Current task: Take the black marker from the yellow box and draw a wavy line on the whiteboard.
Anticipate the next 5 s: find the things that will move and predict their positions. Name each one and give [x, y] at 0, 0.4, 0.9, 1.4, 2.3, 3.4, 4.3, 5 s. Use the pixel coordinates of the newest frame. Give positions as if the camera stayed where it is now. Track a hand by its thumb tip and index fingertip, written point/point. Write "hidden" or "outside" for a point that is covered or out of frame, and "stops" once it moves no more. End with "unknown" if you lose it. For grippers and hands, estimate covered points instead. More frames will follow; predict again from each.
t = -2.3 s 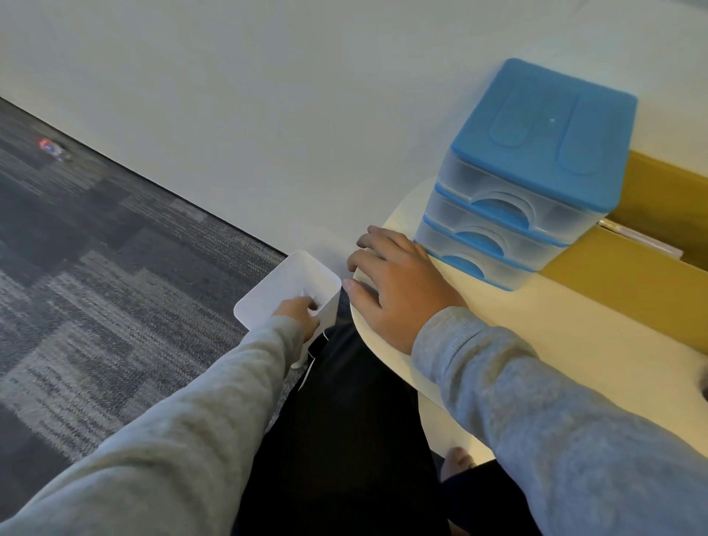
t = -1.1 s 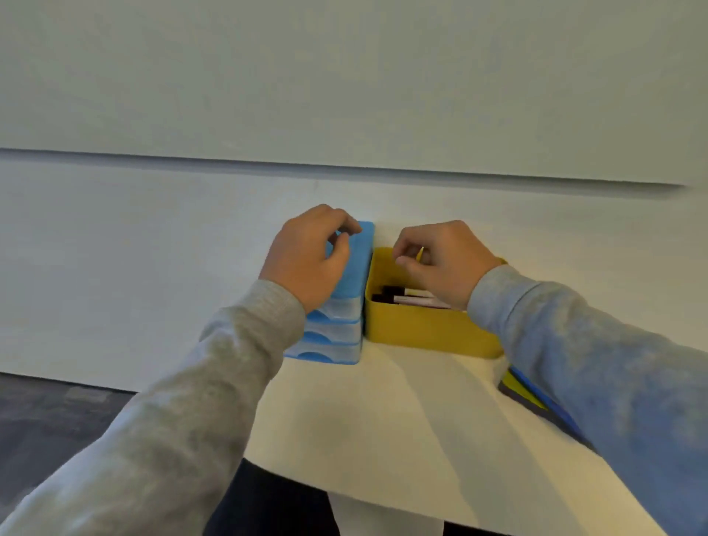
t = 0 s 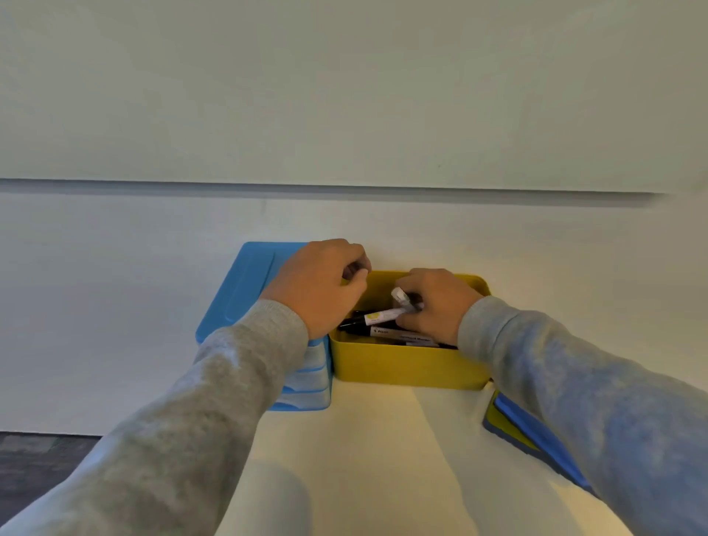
black Pilot whiteboard marker: [378, 317] [386, 277] [399, 246] [451, 158] [599, 48] hidden outside outside
black marker with silvery barrel: [403, 298] [428, 297] [425, 329] stops
black marker cap: [353, 323] [358, 270] [360, 248] [421, 160] [320, 41] outside outside outside
left hand: [364, 266]/[370, 271] [376, 273]/[376, 267] [379, 239]/[382, 246] [444, 163]/[403, 184] [346, 38]/[291, 117] outside outside outside
right hand: [393, 318]/[400, 312] [404, 292]/[408, 283] [411, 244]/[407, 243] [471, 163]/[480, 163] [620, 61]/[582, 70] unknown

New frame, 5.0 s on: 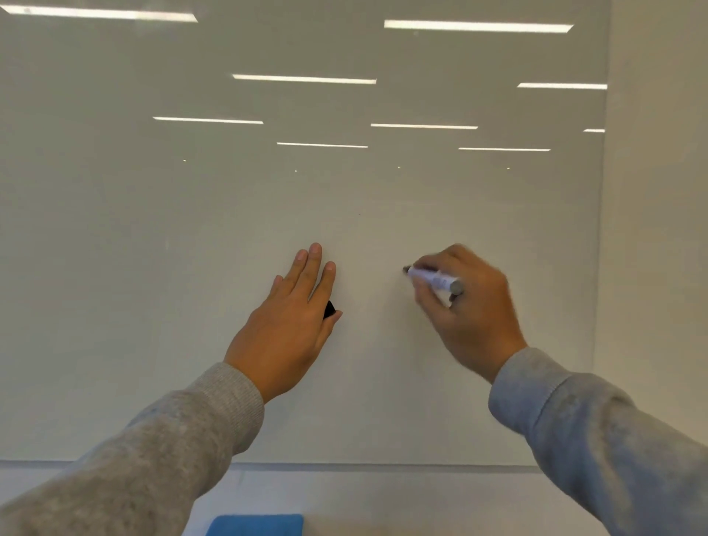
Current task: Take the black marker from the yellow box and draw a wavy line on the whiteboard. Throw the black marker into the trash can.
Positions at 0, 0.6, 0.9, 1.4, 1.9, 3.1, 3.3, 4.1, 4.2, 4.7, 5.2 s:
black Pilot whiteboard marker: [434, 279] [445, 284] [438, 301] [461, 332] [471, 320] [385, 515] [371, 531] outside outside outside outside
black marker cap: [329, 309] [333, 318] [333, 322] [328, 332] [328, 336] outside outside outside outside outside outside
left hand: [336, 309]/[327, 258] [342, 318]/[329, 267] [343, 323]/[329, 270] [338, 333]/[329, 280] [337, 338]/[329, 285] outside/[298, 516] outside/[283, 527] outside outside outside outside
right hand: [417, 274]/[412, 273] [427, 281]/[422, 280] [423, 298]/[417, 297] [443, 330]/[438, 330] [455, 321]/[451, 322] [374, 511]/[394, 476] [361, 526]/[381, 489] outside outside outside outside

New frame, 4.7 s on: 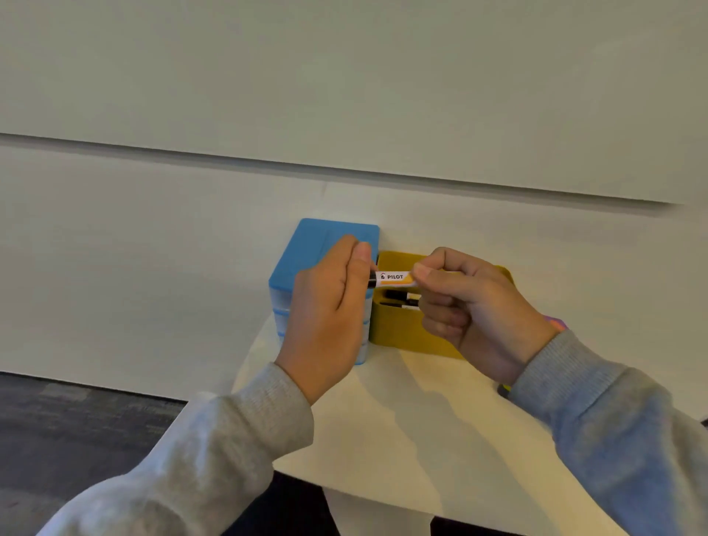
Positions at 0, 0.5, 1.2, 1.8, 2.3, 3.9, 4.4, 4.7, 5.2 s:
black Pilot whiteboard marker: [398, 280] [355, 274] [153, 353] [185, 463] [197, 457] hidden hidden hidden hidden
black marker cap: [372, 280] [304, 247] [152, 346] [189, 451] [200, 444] hidden hidden hidden hidden
left hand: [361, 246]/[366, 283] [329, 256]/[341, 266] [158, 358]/[176, 360] [185, 470]/[186, 469] [200, 465]/[163, 450] [385, 235]/[397, 236] [416, 254]/[425, 259] stops
right hand: [414, 274]/[424, 282] [397, 273]/[393, 293] [220, 401]/[214, 375] [220, 400]/[219, 375] [219, 399]/[216, 375] [413, 291]/[408, 304] [435, 306]/[444, 309] unknown

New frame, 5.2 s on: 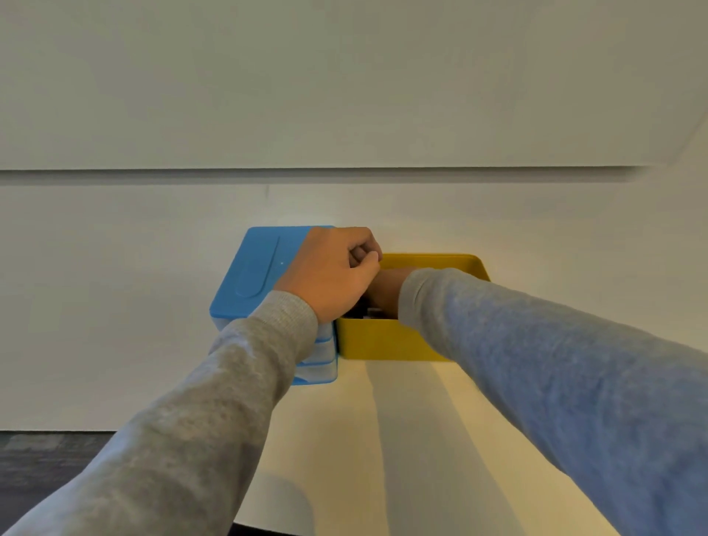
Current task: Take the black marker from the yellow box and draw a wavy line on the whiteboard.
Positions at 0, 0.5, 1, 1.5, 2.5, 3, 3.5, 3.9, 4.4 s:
black Pilot whiteboard marker: hidden [392, 249] [438, 180] [442, 105] [603, 22] outside outside outside outside
black marker cap: hidden [374, 250] [422, 179] [421, 105] outside outside outside outside outside
left hand: [371, 251]/[382, 261] [386, 253]/[389, 236] [439, 185]/[398, 203] [447, 106]/[398, 140] outside/[232, 8] outside outside outside outside
right hand: [367, 305]/[371, 310] [399, 253]/[395, 248] [441, 182]/[453, 183] [446, 104]/[468, 113] [618, 18]/[626, 58] outside outside outside outside

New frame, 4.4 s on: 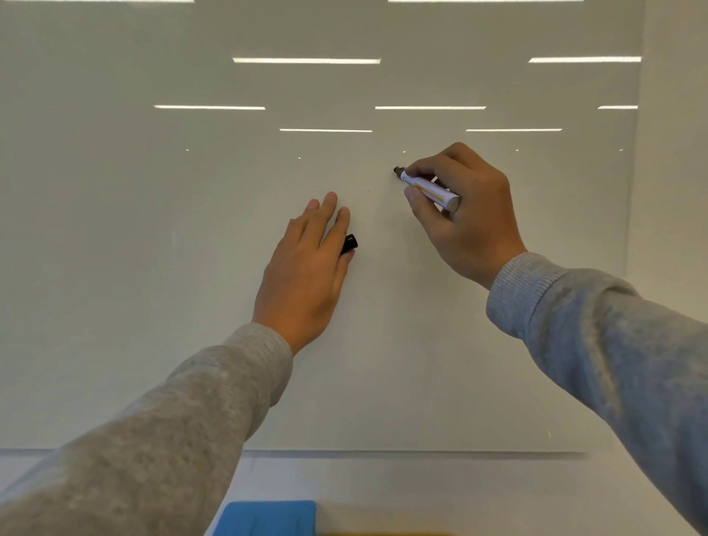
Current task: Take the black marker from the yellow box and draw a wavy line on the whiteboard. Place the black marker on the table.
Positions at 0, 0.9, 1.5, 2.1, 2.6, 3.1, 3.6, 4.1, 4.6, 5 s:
black Pilot whiteboard marker: [428, 189] [493, 285] [513, 363] [534, 414] [515, 384] [451, 524] outside outside outside outside
black marker cap: [348, 243] [367, 297] [364, 307] [359, 330] [352, 367] outside outside outside outside outside
left hand: [348, 249]/[339, 210] [365, 303]/[360, 260] [364, 315]/[360, 270] [359, 337]/[358, 289] [353, 383]/[356, 341] outside outside outside outside outside
right hand: [412, 184]/[410, 175] [477, 279]/[470, 272] [496, 356]/[485, 348] [515, 409]/[505, 406] [494, 385]/[486, 373] [436, 532]/[459, 489] outside outside outside outside

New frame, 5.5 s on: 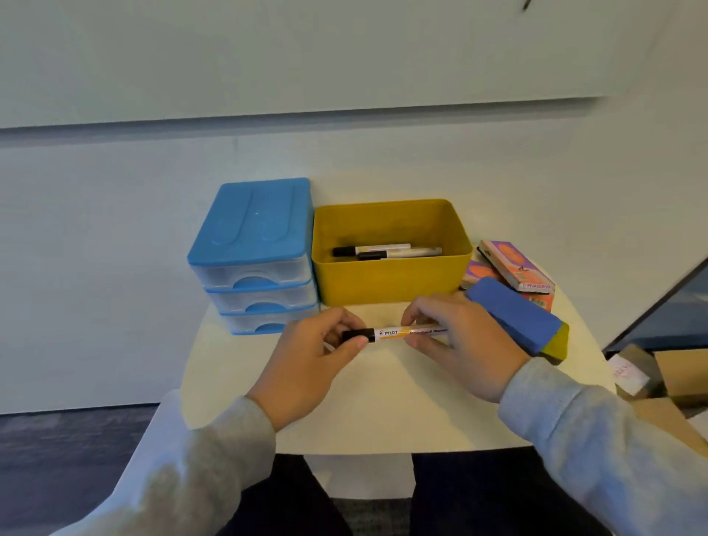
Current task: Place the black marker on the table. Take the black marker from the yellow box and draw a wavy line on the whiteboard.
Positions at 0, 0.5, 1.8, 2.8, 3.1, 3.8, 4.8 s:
black Pilot whiteboard marker: [393, 333] [386, 308] [397, 303] [397, 303] [397, 303] [397, 303] hidden
black whiteboard marker with white barrel: hidden hidden hidden [382, 241] [380, 210] [417, 123] outside
black marker cap: [356, 336] [364, 307] [364, 305] [364, 305] [364, 305] [364, 305] hidden
left hand: [364, 338]/[368, 331] [348, 350]/[350, 327] [349, 198]/[354, 205] [347, 195]/[351, 204] [343, 192]/[350, 196] [343, 153]/[354, 154] outside
right hand: [403, 335]/[404, 330] [411, 323]/[398, 310] [386, 238]/[384, 235] [385, 251]/[389, 243] [372, 219]/[379, 219] [410, 127]/[414, 122] outside

